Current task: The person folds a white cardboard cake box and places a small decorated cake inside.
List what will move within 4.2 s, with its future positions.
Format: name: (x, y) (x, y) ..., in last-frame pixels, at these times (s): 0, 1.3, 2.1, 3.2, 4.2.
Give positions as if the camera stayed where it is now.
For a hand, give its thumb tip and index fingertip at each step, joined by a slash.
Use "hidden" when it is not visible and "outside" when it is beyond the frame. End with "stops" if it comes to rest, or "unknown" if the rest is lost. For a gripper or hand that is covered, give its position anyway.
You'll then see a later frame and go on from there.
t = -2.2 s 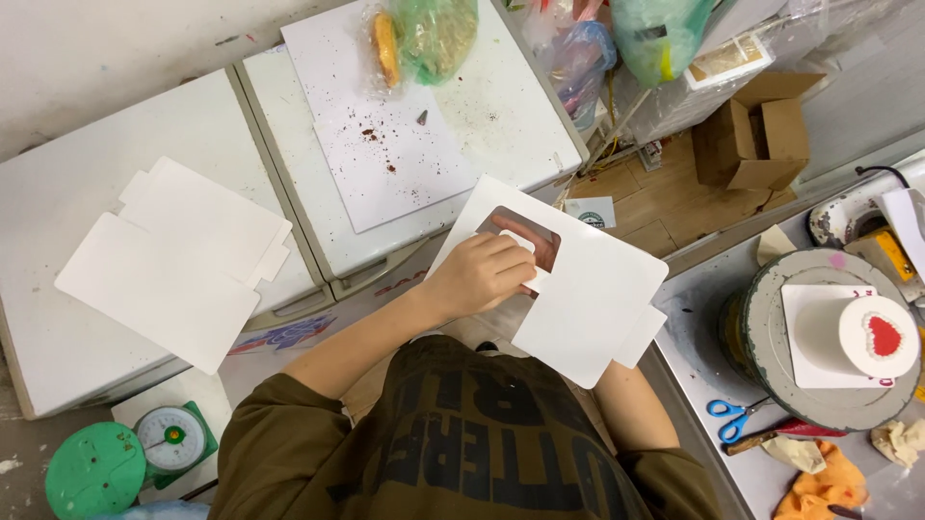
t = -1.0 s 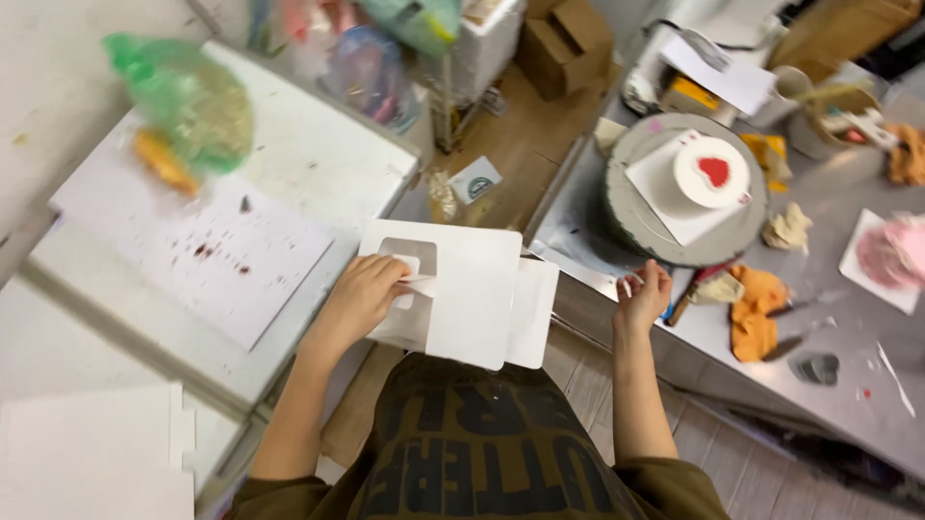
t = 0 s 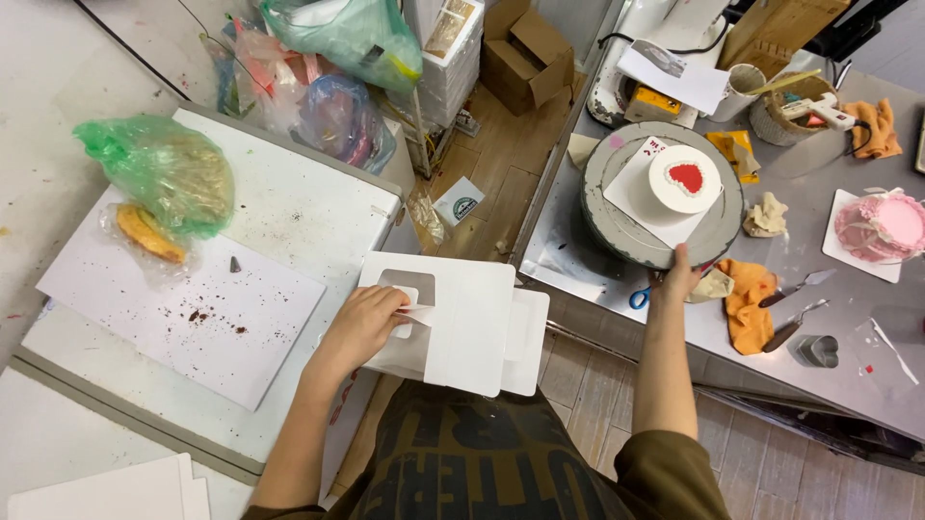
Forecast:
white cardboard cake box with window: (445, 324) (448, 342) (455, 345) (450, 350) (451, 340)
left hand: (404, 317)/(401, 307) (405, 340)/(403, 331) (412, 342)/(411, 333) (409, 348)/(406, 337) (414, 341)/(409, 332)
right hand: (681, 242)/(693, 247) (664, 254)/(698, 233) (676, 250)/(692, 232) (701, 235)/(710, 215) (726, 224)/(701, 230)

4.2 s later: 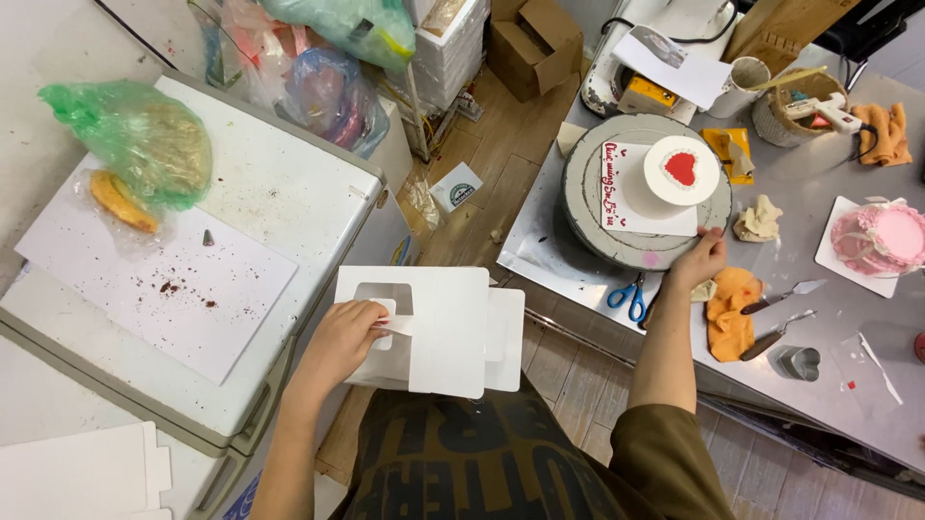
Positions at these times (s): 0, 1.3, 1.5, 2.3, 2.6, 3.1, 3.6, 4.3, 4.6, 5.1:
white cardboard cake box with window: (423, 329) (484, 217) (473, 230) (479, 247) (475, 230) (471, 240) (477, 225) stops
white cake with red heart on a square board: (669, 178) (667, 184) (659, 189) (658, 177) (656, 171) (652, 173) (654, 174) (644, 178) (639, 182) (660, 219)
round grey cake turntable: (645, 192) (653, 187) (647, 189) (651, 170) (648, 167) (640, 174) stops
left hand: (386, 328)/(381, 318) (533, 214)/(538, 208) (528, 227)/(533, 219) (535, 248)/(538, 243) (526, 214)/(525, 209) (523, 240)/(521, 238) (528, 214)/(528, 214) (523, 199)/(521, 199) (523, 205)/(524, 205) (521, 209)/(523, 211)
right hand: (724, 226)/(699, 231) (711, 213)/(716, 204) (703, 211)/(708, 204) (683, 231)/(690, 219) (663, 236)/(679, 223) (670, 230)/(686, 217) (664, 230)/(684, 223) (670, 215)/(688, 219) (671, 214)/(681, 226) (699, 257)/(688, 259)

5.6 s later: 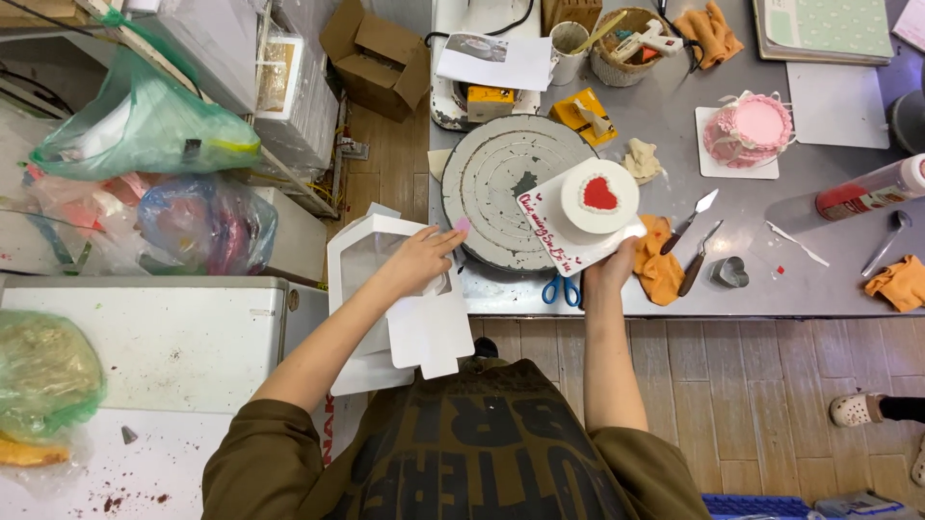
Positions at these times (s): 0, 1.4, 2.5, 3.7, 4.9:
white cardboard cake box with window: (396, 299) (526, 170) (540, 164) (547, 178) (564, 177)
white cake with red heart on a square board: (591, 205) (663, 319) (586, 303) (579, 270) (577, 262)
left hand: (435, 268)/(434, 269) (547, 252)/(512, 237) (488, 256)/(498, 231) (507, 273)/(516, 244) (524, 285)/(538, 256)
right hand: (639, 237)/(622, 217) (709, 340)/(693, 316) (641, 318)/(617, 299) (630, 296)/(618, 275) (623, 292)/(611, 273)

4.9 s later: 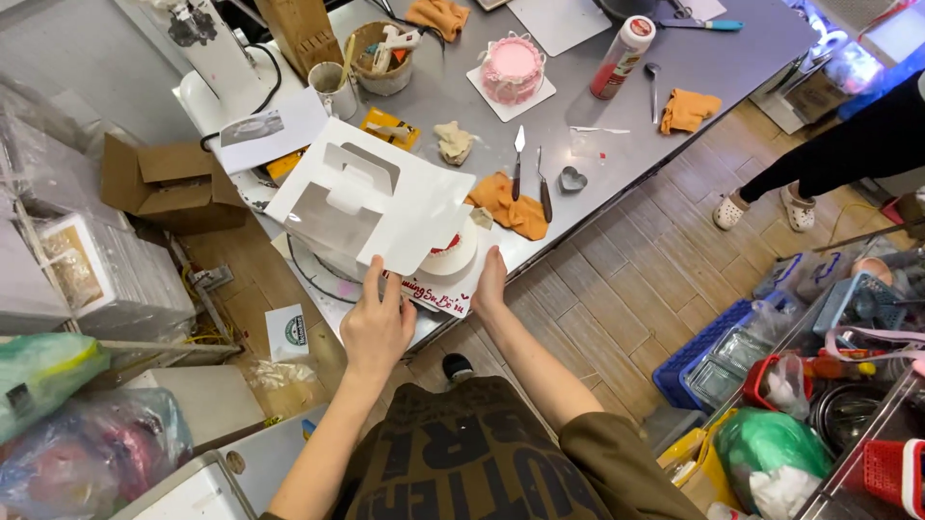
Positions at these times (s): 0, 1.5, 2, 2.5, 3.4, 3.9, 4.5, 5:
white cake with red heart on a square board: (447, 250) (432, 247) (428, 245) (426, 248) (414, 243) (411, 245) (350, 201) (340, 211)
left hand: (400, 304)/(392, 274) (397, 300)/(395, 250) (396, 299)/(395, 250) (395, 300)/(396, 253) (389, 300)/(389, 248) (393, 298)/(392, 253) (388, 296)/(388, 256) (380, 293)/(376, 268)
right hand: (495, 247)/(477, 239) (483, 245)/(478, 240) (476, 251)/(470, 240) (476, 262)/(474, 247) (468, 258)/(460, 246) (461, 256)/(455, 245) (422, 236)/(418, 220) (451, 242)/(441, 232)

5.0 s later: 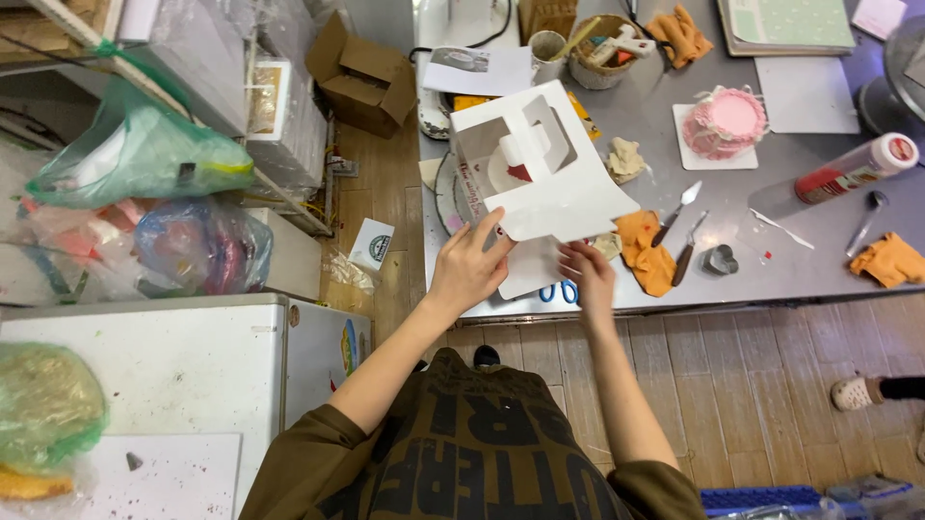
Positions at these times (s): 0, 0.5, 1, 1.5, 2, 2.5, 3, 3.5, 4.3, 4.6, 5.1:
left hand: (500, 260)/(513, 237) (486, 242)/(463, 188) (478, 229)/(458, 196) (486, 239)/(483, 221) (475, 303)/(491, 232) (492, 248)/(481, 222) (493, 216)/(464, 188) (487, 209)/(465, 173) (491, 225)/(464, 181) (484, 226)/(468, 172) (484, 233)/(475, 178)
right hand: (579, 255)/(574, 242) (580, 238)/(592, 182) (559, 232)/(563, 230) (566, 231)/(570, 232) (570, 232)/(577, 237) (567, 230)/(574, 214) (566, 227)/(571, 215) (605, 203)/(604, 166) (527, 218)/(538, 180) (522, 218)/(507, 186) (519, 231)/(509, 183)

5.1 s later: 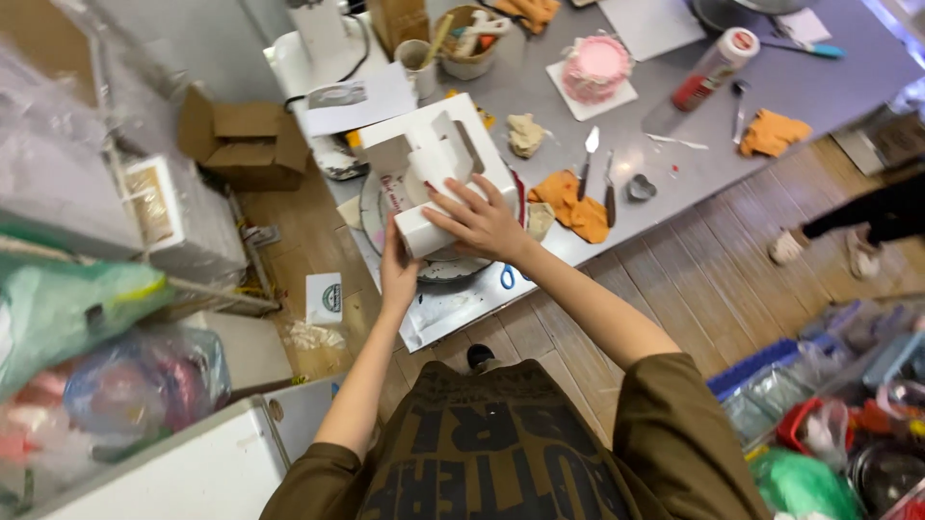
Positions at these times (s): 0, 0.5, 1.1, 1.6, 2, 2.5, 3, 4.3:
white cake with red heart on a square board: (425, 185) (425, 185) (425, 185) (425, 185) (425, 185) (426, 183) (435, 194) (438, 204)
left hand: (423, 259)/(391, 214) (429, 277)/(424, 260) (432, 268)/(439, 258) (431, 265)/(432, 256) (434, 265)/(395, 229) (438, 255)/(403, 229) (368, 196)/(363, 190) (386, 192)/(373, 185)
right hand: (453, 245)/(424, 209) (452, 256)/(430, 216) (446, 264)/(431, 215) (450, 250)/(431, 216) (458, 223)/(434, 209) (463, 224)/(450, 201) (509, 172)/(491, 169) (493, 183)/(497, 158)

